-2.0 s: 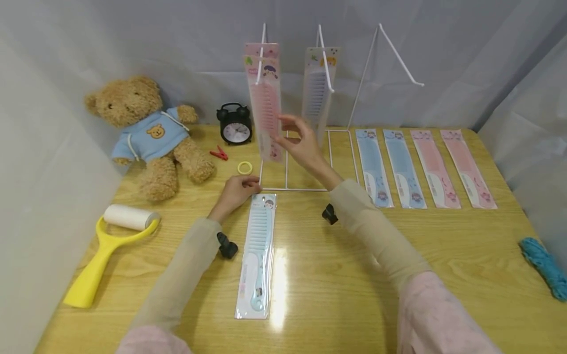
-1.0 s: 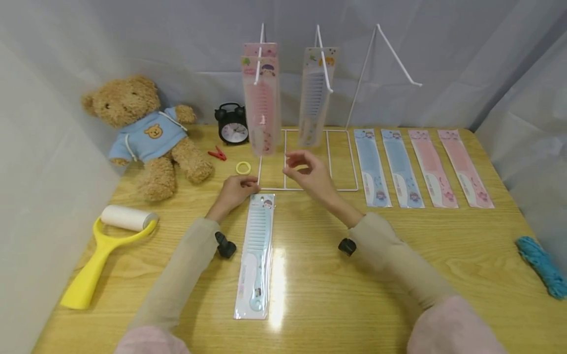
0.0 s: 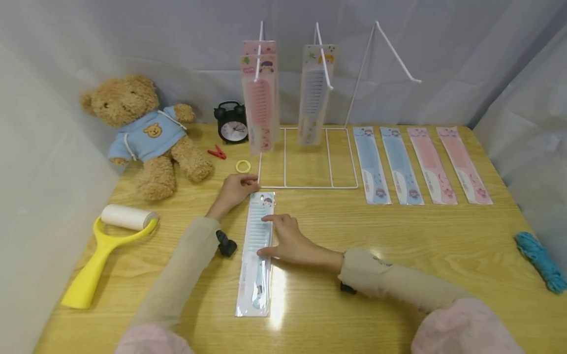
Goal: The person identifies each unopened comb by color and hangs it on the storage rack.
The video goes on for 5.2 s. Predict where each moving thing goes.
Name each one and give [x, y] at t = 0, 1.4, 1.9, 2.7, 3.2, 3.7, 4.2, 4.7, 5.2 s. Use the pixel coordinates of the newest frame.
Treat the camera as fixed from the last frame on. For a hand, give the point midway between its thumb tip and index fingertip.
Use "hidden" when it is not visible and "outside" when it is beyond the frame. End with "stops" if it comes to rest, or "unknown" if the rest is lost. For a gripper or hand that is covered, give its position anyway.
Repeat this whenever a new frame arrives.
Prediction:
packaged mint-green wide-tooth comb: [257, 250] [274, 246] [283, 250] [293, 227] [333, 187] [389, 156] [391, 150] [388, 142] [389, 139]
right hand: [254, 233] [265, 237] [273, 236] [289, 217] [330, 186] [383, 159] [385, 152] [381, 146] [382, 141]

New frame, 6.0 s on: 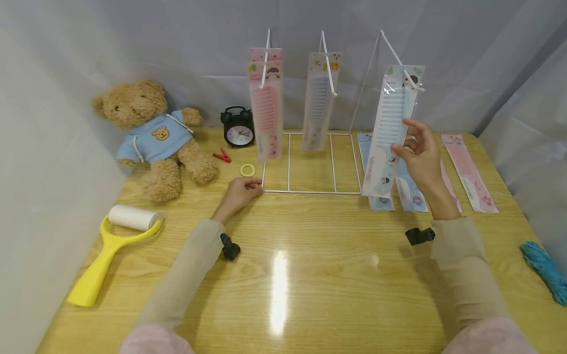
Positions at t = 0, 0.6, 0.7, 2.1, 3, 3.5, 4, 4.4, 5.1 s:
packaged mint-green wide-tooth comb: [391, 133] [390, 129] [389, 127] [380, 111] [377, 106] stops
right hand: [385, 135] [385, 131] [383, 128] [373, 117] [381, 131] [382, 157] [368, 175] [362, 181] [363, 183]

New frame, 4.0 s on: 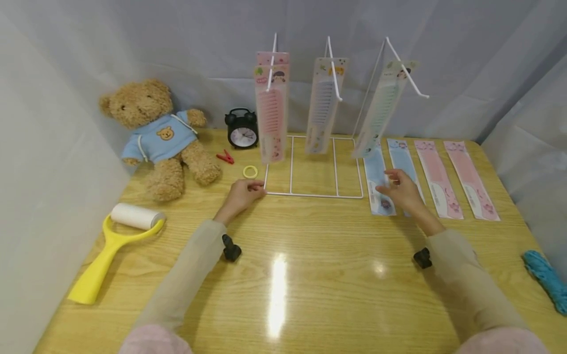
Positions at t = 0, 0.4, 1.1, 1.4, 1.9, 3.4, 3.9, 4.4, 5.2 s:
packaged blue comb: [377, 175] [377, 175] [377, 175] [377, 175] [379, 176] [442, 139] [438, 145] [370, 161] [336, 161]
right hand: [370, 179] [365, 186] [366, 188] [368, 188] [370, 186] [413, 169] [400, 191] [352, 206] [326, 198]

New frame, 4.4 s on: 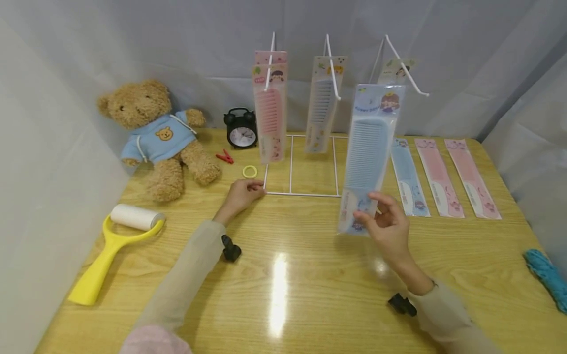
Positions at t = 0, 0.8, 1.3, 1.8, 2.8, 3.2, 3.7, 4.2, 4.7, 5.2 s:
packaged blue comb: [369, 160] [335, 160] [334, 153] [331, 137] [327, 123] [327, 122] [324, 117] stops
right hand: [351, 205] [326, 198] [326, 190] [323, 172] [319, 157] [319, 159] [326, 158] [343, 164] [368, 172] [386, 178]

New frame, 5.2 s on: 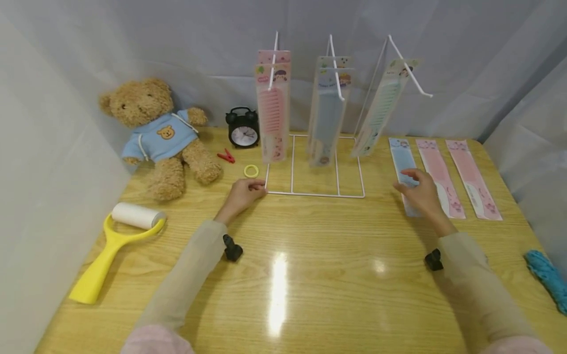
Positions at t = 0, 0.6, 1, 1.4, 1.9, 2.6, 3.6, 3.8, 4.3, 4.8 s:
packaged blue comb: [406, 165] [406, 165] [409, 176] [409, 178] [412, 181] [415, 178] [398, 179] [387, 176] [353, 168] [337, 161]
right hand: [388, 178] [394, 185] [393, 186] [396, 186] [401, 185] [405, 182] [386, 197] [376, 196] [348, 192] [333, 186]

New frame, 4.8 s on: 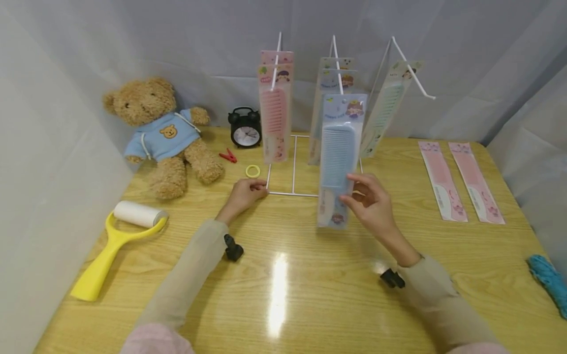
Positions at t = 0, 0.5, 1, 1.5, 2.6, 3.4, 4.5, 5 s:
packaged blue comb: [338, 162] [338, 157] [335, 141] [334, 138] [329, 127] stops
right hand: [334, 187] [333, 180] [329, 165] [327, 162] [337, 167] [370, 180] [420, 185] [433, 189]

